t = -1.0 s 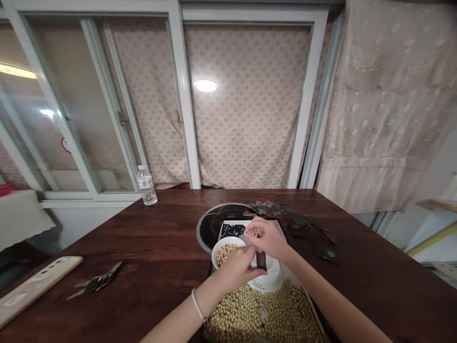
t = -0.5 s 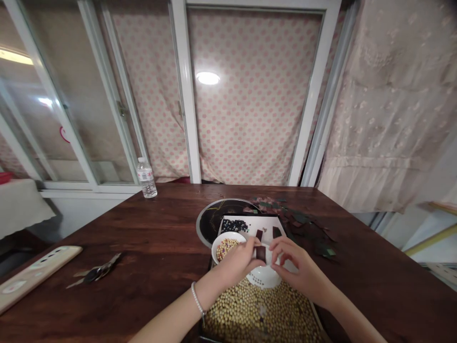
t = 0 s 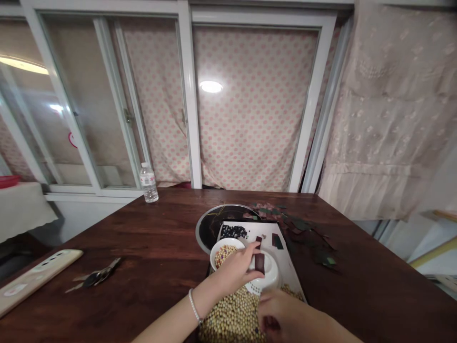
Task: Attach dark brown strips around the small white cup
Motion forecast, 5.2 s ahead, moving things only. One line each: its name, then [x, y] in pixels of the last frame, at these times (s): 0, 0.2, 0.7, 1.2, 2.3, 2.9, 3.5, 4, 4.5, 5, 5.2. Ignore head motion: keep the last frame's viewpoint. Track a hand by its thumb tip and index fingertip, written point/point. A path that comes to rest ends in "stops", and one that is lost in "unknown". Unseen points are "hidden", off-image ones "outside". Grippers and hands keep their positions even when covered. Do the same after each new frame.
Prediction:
left hand: [263, 280]/[263, 246] [262, 276]/[260, 241] [262, 282]/[261, 244] [259, 283]/[260, 246] [260, 278]/[262, 256] [262, 277]/[262, 256] [261, 277]/[261, 253] [260, 278]/[262, 257] [260, 279]/[263, 255] [260, 279]/[262, 259] [259, 280]/[260, 258]
right hand: [275, 334]/[267, 341] [273, 286]/[269, 289] [265, 263]/[260, 261] [265, 264]/[257, 263] [262, 264]/[264, 255] [264, 267]/[264, 260] [267, 262]/[272, 261] [248, 239]/[249, 234] [277, 320]/[271, 323] [275, 303]/[264, 298] [268, 268]/[261, 263]

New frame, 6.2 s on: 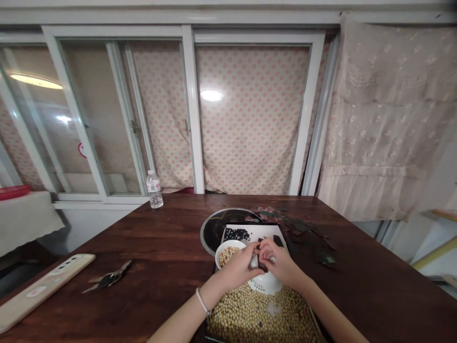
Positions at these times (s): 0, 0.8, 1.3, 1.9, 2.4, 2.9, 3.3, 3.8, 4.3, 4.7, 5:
right hand: [265, 262]/[260, 252] [267, 262]/[267, 254] [268, 262]/[267, 256] [270, 259]/[268, 254] [264, 246]/[268, 244] [261, 245]/[267, 245] [263, 259]/[268, 259] [268, 262]/[264, 257] [268, 262]/[266, 263] [271, 265]/[269, 267] [259, 245]/[261, 247]

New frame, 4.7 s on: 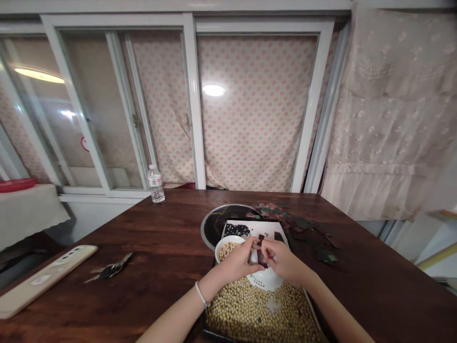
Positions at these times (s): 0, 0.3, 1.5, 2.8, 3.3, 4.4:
left hand: [264, 272]/[263, 247] [264, 273]/[263, 251] [261, 273]/[260, 236] [264, 274]/[262, 243] [263, 273]/[261, 242] [264, 274]/[266, 254]
right hand: [270, 261]/[268, 263] [259, 241]/[260, 244] [270, 300]/[267, 308] [265, 261]/[264, 267] [264, 257]/[261, 262] [241, 233]/[233, 235]

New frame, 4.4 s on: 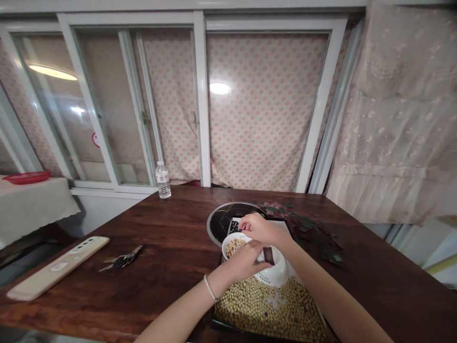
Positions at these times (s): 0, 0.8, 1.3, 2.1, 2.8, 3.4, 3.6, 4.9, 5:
right hand: [247, 228]/[240, 230] [295, 266]/[287, 262] [289, 310]/[274, 305] [250, 318]/[235, 302] [248, 323]/[235, 332] [271, 305]/[262, 313] [268, 299]/[261, 304] [281, 294]/[268, 285] [280, 294]/[268, 285]

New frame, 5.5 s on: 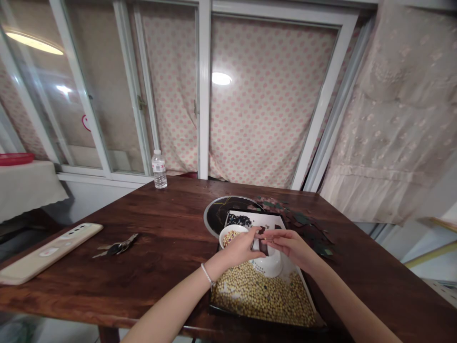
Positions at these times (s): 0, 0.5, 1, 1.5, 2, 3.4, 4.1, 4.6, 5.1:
right hand: [274, 241]/[266, 235] [270, 241]/[265, 236] [269, 244]/[264, 240] [275, 249]/[263, 241] [275, 250]/[263, 242] [273, 245]/[263, 237] [266, 243]/[263, 243] [267, 248]/[260, 238] [265, 247]/[261, 234]

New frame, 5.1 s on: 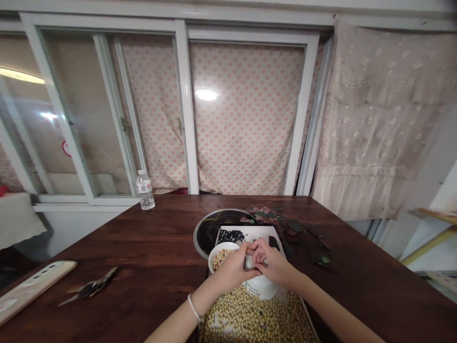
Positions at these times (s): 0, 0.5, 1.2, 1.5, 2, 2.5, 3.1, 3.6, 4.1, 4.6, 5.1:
right hand: [258, 267]/[253, 253] [257, 268]/[256, 249] [259, 267]/[257, 254] [259, 265]/[258, 257] [259, 263]/[258, 260] [261, 262]/[260, 260] [261, 261]/[261, 258] [260, 263]/[260, 258] [248, 259]/[249, 259] [255, 266]/[254, 265] [259, 262]/[254, 261]

